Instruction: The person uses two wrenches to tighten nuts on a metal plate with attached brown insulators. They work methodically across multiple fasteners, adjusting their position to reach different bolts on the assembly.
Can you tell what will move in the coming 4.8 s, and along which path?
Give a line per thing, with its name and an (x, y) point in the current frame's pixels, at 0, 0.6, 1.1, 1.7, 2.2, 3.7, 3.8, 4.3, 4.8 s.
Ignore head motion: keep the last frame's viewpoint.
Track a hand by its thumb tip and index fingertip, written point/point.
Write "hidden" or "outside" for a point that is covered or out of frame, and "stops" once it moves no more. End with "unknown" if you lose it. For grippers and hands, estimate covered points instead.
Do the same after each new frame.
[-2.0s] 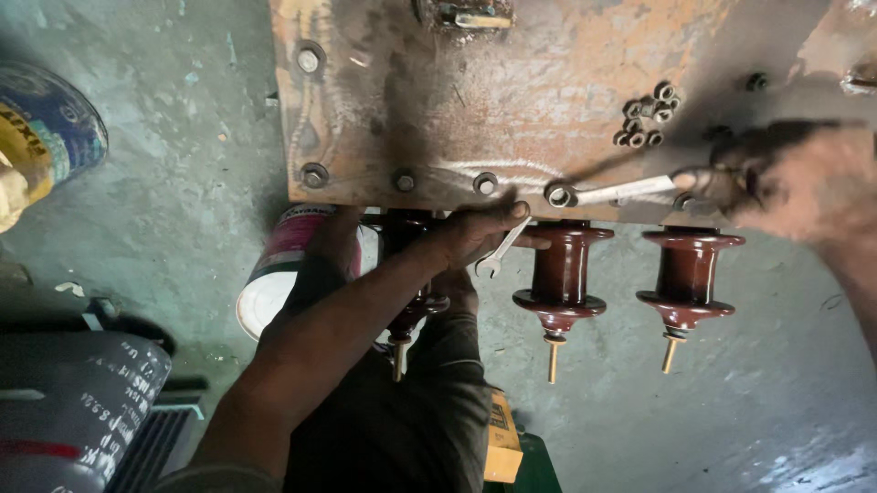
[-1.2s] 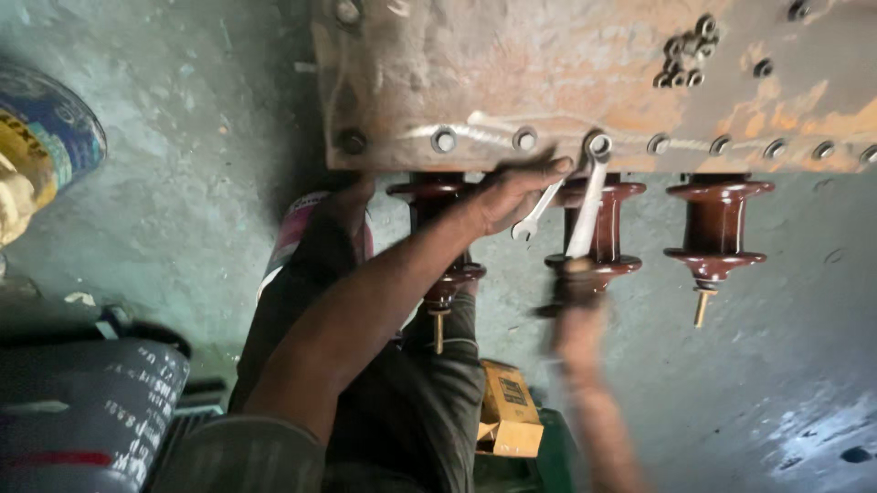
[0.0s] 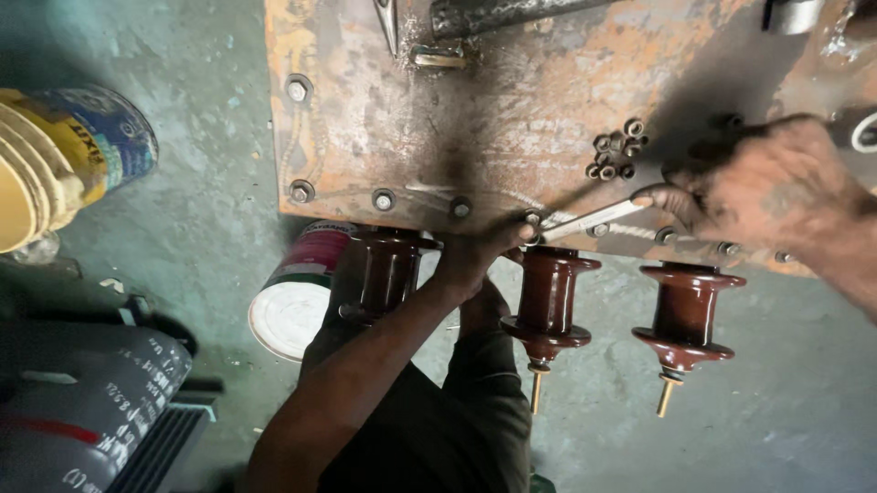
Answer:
long silver ring wrench: (692, 188) (657, 145) (657, 98) (642, 281) (493, 329) (652, 277) (622, 305) (517, 319) (588, 333)
small open-end wrench: hidden hidden hidden (507, 224) hidden (494, 245) (490, 246) (471, 254) (454, 261)
left hand: (523, 230)/(530, 214) (508, 221)/(507, 212) (511, 217)/(509, 211) (530, 201)/(531, 193) (538, 205)/(547, 192) (520, 219)/(524, 210) (528, 216)/(533, 205) (514, 208)/(515, 218) (453, 247)/(453, 226)
right hand: (675, 201)/(751, 196) (648, 163)/(711, 159) (660, 153)/(714, 131) (635, 296)/(685, 298) (470, 355)/(502, 345) (634, 282)/(677, 276) (614, 312)/(649, 322) (510, 342)/(533, 333) (595, 328)/(579, 339)

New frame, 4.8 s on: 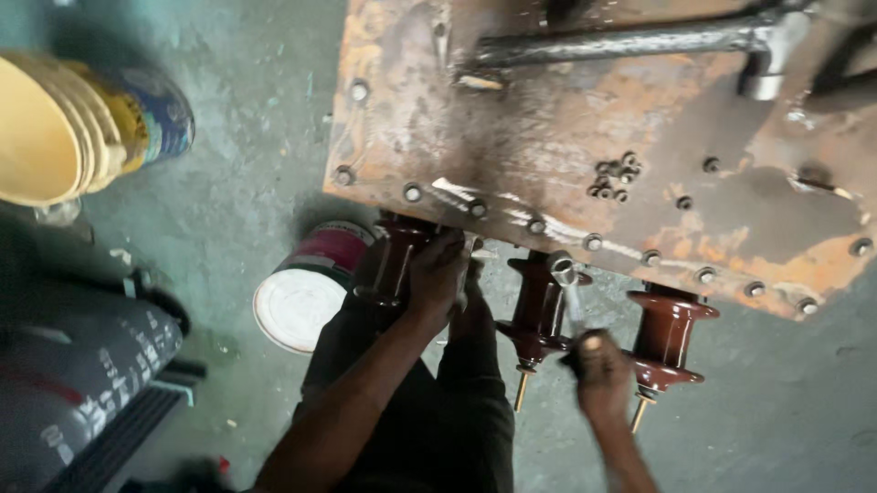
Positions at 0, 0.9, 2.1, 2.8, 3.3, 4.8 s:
long silver ring wrench: (582, 342) (616, 143) (644, 235) (586, 202) (573, 199) (575, 250)
small open-end wrench: (467, 263) (483, 252) (419, 289) (396, 247) hidden hidden
left hand: (468, 250)/(470, 232) (464, 235)/(474, 224) (433, 259)/(445, 244) (401, 241)/(415, 205) (428, 222)/(437, 210) (401, 209)/(377, 170)
right hand: (589, 337)/(573, 348) (614, 174)/(652, 139) (631, 226)/(634, 232) (569, 212)/(585, 199) (543, 219)/(574, 202) (547, 247)/(587, 257)

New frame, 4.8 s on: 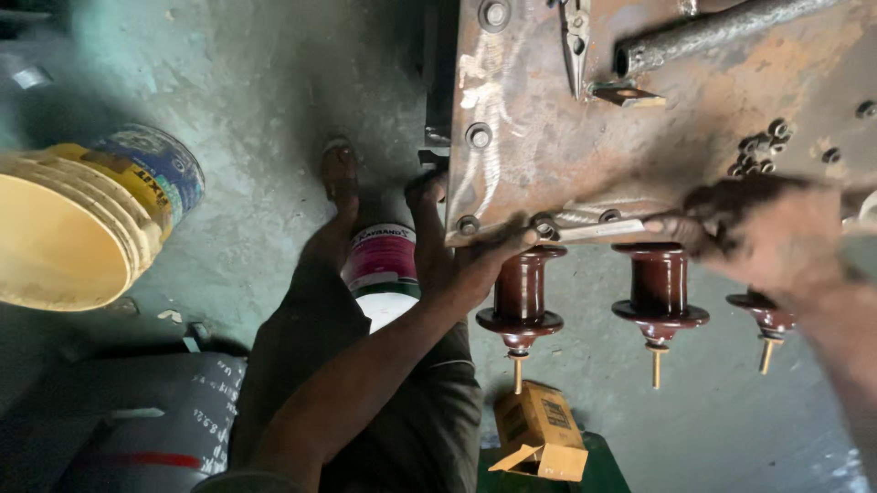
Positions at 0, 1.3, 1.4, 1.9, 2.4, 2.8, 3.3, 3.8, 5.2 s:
long silver ring wrench: (699, 222) (635, 311) (681, 267) (653, 149) (655, 229) (495, 300) (678, 250) (670, 231) (660, 279)
left hand: (517, 232)/(462, 190) (512, 207)/(522, 198) (524, 219)/(534, 208) (532, 224)/(547, 214) (532, 209)/(539, 205) (534, 202)/(542, 192) (536, 240)/(547, 234) (529, 238)/(529, 220) (530, 249)/(530, 233)
right hand: (669, 226)/(711, 226) (628, 315)/(634, 321) (666, 272)/(693, 275) (683, 144)/(707, 130) (663, 216)/(661, 204) (478, 315)/(490, 294) (688, 266)/(695, 258) (668, 231)/(671, 220) (658, 299)/(662, 295)

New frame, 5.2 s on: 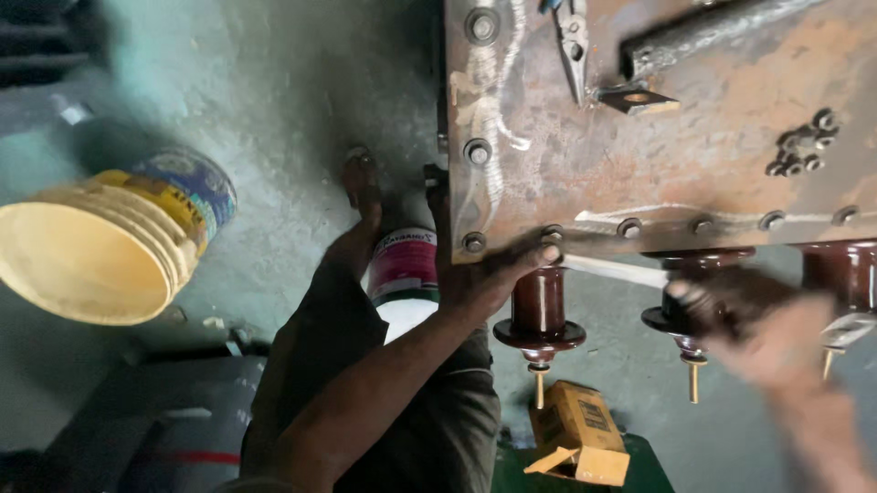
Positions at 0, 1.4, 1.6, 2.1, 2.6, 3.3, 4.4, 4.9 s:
long silver ring wrench: (692, 285) (534, 341) (523, 313) (708, 225) (676, 259) (576, 314) (589, 387) (642, 298)
left hand: (547, 257)/(549, 239) (567, 209)/(576, 197) (552, 218)/(566, 208) (540, 254)/(506, 213) (546, 226)/(565, 218) (576, 208)/(587, 202) (453, 255)/(464, 240) (438, 252)/(458, 234)
right hand: (691, 308)/(695, 302) (523, 338)/(560, 328) (510, 339)/(527, 319) (730, 231)/(718, 225) (670, 253)/(676, 247) (575, 330)/(620, 323) (607, 398)/(579, 393) (618, 290)/(628, 293)

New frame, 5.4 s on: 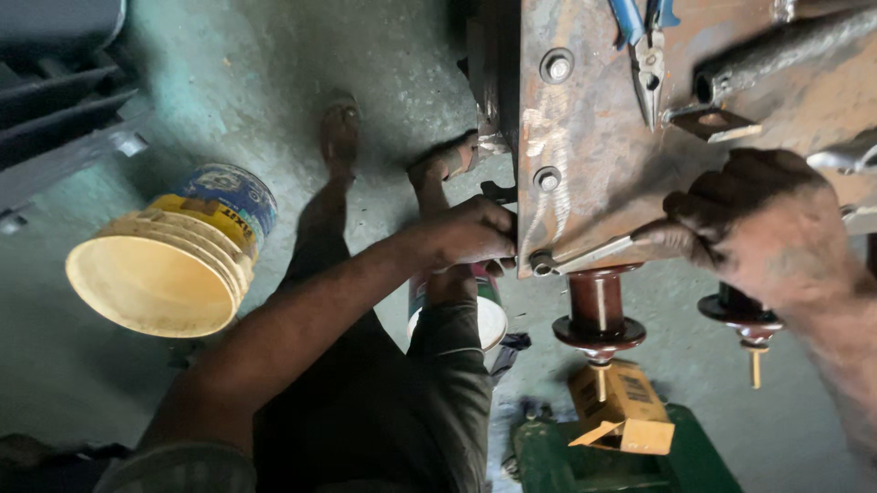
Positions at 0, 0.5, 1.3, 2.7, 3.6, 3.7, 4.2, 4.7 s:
long silver ring wrench: (685, 219) (681, 271) (434, 285) (606, 325) (653, 214) (648, 222) (674, 225) (674, 225)
small open-end wrench: (499, 263) hidden hidden hidden (472, 240) (462, 238) (442, 258) (716, 166)
left hand: (513, 250)/(519, 252) (533, 240)/(534, 240) (516, 267)/(520, 272) (518, 261)/(523, 262) (492, 227)/(503, 217) (483, 226)/(498, 220) (442, 216)/(481, 232) (746, 92)/(750, 138)
right hand: (666, 224)/(707, 223) (672, 272)/(673, 261) (479, 289)/(435, 279) (600, 328)/(594, 322) (608, 233)/(628, 195) (600, 235)/(625, 192) (812, 133)/(843, 115) (819, 130)/(842, 107)

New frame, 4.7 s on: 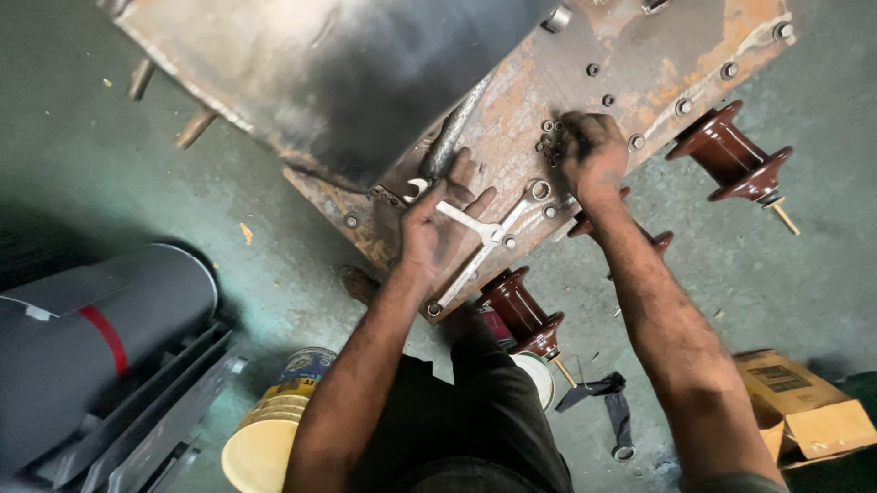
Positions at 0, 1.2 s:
small open-end wrench: (459, 215) (409, 281)
left hand: (441, 180)/(462, 195) (436, 297)/(432, 278)
right hand: (569, 136)/(568, 119) (502, 329)/(504, 321)

